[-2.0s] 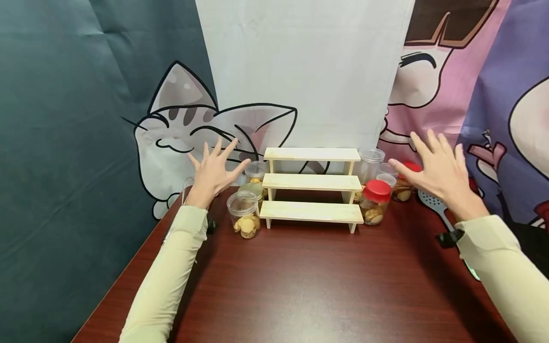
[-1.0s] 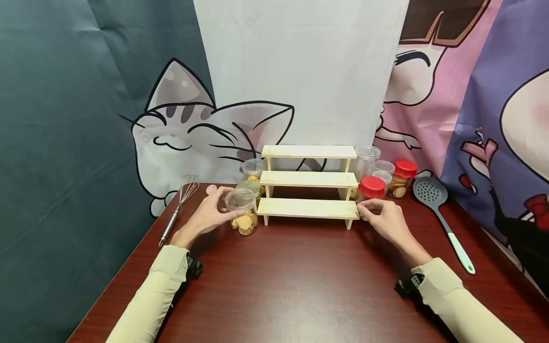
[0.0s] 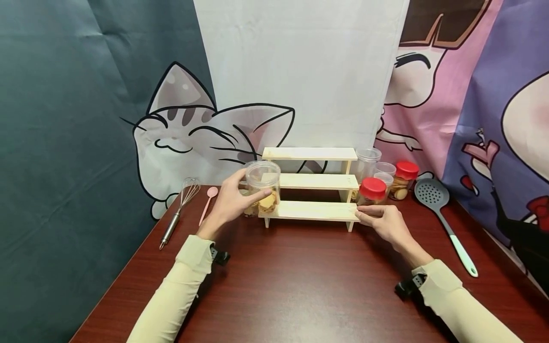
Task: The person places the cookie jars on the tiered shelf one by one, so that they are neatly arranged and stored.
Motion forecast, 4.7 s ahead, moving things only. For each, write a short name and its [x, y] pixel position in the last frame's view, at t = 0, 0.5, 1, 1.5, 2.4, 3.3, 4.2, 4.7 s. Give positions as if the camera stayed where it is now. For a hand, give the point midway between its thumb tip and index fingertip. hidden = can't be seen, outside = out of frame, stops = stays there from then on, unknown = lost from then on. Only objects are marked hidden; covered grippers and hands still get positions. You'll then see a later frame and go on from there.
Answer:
wide clear cookie jar: [264, 188] [294, 170] [318, 151] [342, 140] stops
gold-lidded cookie jar: [247, 203] [247, 203] [247, 203] [247, 203] [247, 203] [247, 203] [246, 201] [239, 194]
left hand: [263, 181] [295, 158] [319, 140] [343, 128] [334, 131] [248, 175] [251, 193] [241, 182]

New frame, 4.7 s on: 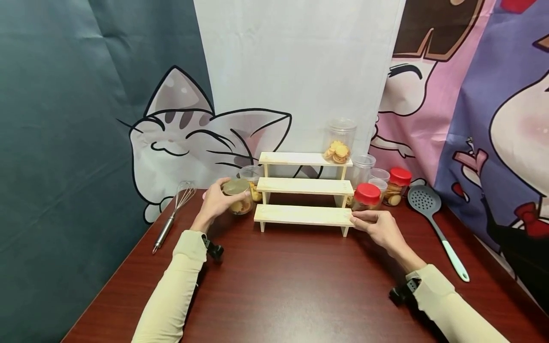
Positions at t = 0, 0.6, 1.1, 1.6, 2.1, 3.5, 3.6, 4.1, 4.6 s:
gold-lidded cookie jar: [238, 196] [241, 173] [278, 162] [296, 147] [307, 141] [305, 145] stops
left hand: [238, 186] [243, 164] [280, 152] [297, 134] [308, 128] [269, 149] [259, 151] [240, 171] [245, 176]

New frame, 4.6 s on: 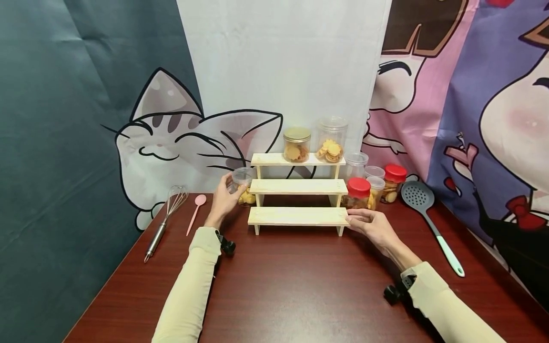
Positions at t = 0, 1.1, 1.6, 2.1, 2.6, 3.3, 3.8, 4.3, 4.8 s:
clear jar of yellow cookies: [244, 187] [241, 183] [236, 165] [239, 148] [261, 140] [267, 141] stops
left hand: [238, 178] [235, 176] [229, 158] [231, 140] [254, 129] [262, 130] [254, 155] [248, 191] [255, 209]
right hand: [347, 216] [347, 216] [348, 216] [347, 216] [347, 216] [348, 216] [347, 216] [360, 186] [356, 183]

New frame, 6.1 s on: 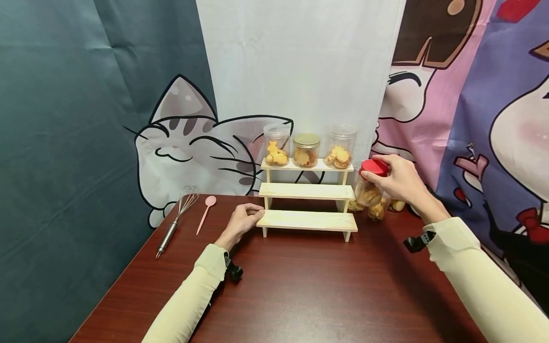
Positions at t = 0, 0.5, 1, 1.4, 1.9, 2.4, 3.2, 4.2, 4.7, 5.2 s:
red-lidded cookie jar: [371, 183] [344, 172] [314, 170] [297, 170] [293, 173] stops
small white-lidded cookie jar: [377, 207] [377, 207] [377, 207] [377, 207] [377, 207] [377, 207] [377, 207] [378, 203] [376, 186] [347, 171]
right hand: [368, 164] [345, 154] [314, 151] [294, 154] [290, 158] [334, 169] [385, 184] [383, 191] [379, 172] [351, 157]

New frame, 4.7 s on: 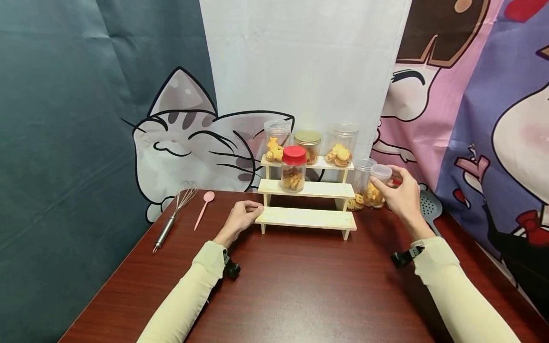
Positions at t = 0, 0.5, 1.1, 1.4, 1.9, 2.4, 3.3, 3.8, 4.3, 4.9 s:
small white-lidded cookie jar: [377, 186] [347, 170] [320, 172] [317, 173] stops
right hand: [380, 172] [352, 155] [325, 158] [323, 158] [322, 164] [333, 169] [409, 172] [409, 179] [407, 181] [412, 180]

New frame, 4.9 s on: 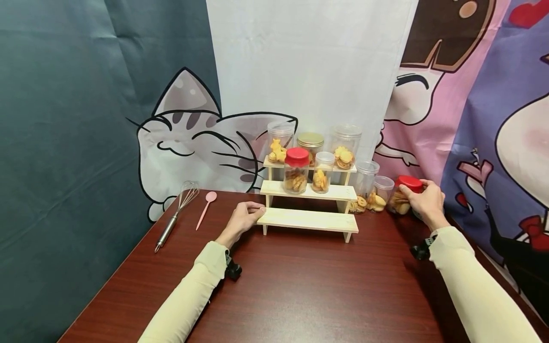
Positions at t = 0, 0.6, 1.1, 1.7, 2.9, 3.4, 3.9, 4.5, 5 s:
red-lidded cookie jar: [404, 195] [409, 186] [386, 177] [349, 176] [333, 174] stops
right hand: [414, 183] [417, 173] [394, 162] [355, 161] [339, 161] [366, 158] [378, 165] [368, 171] [370, 172]

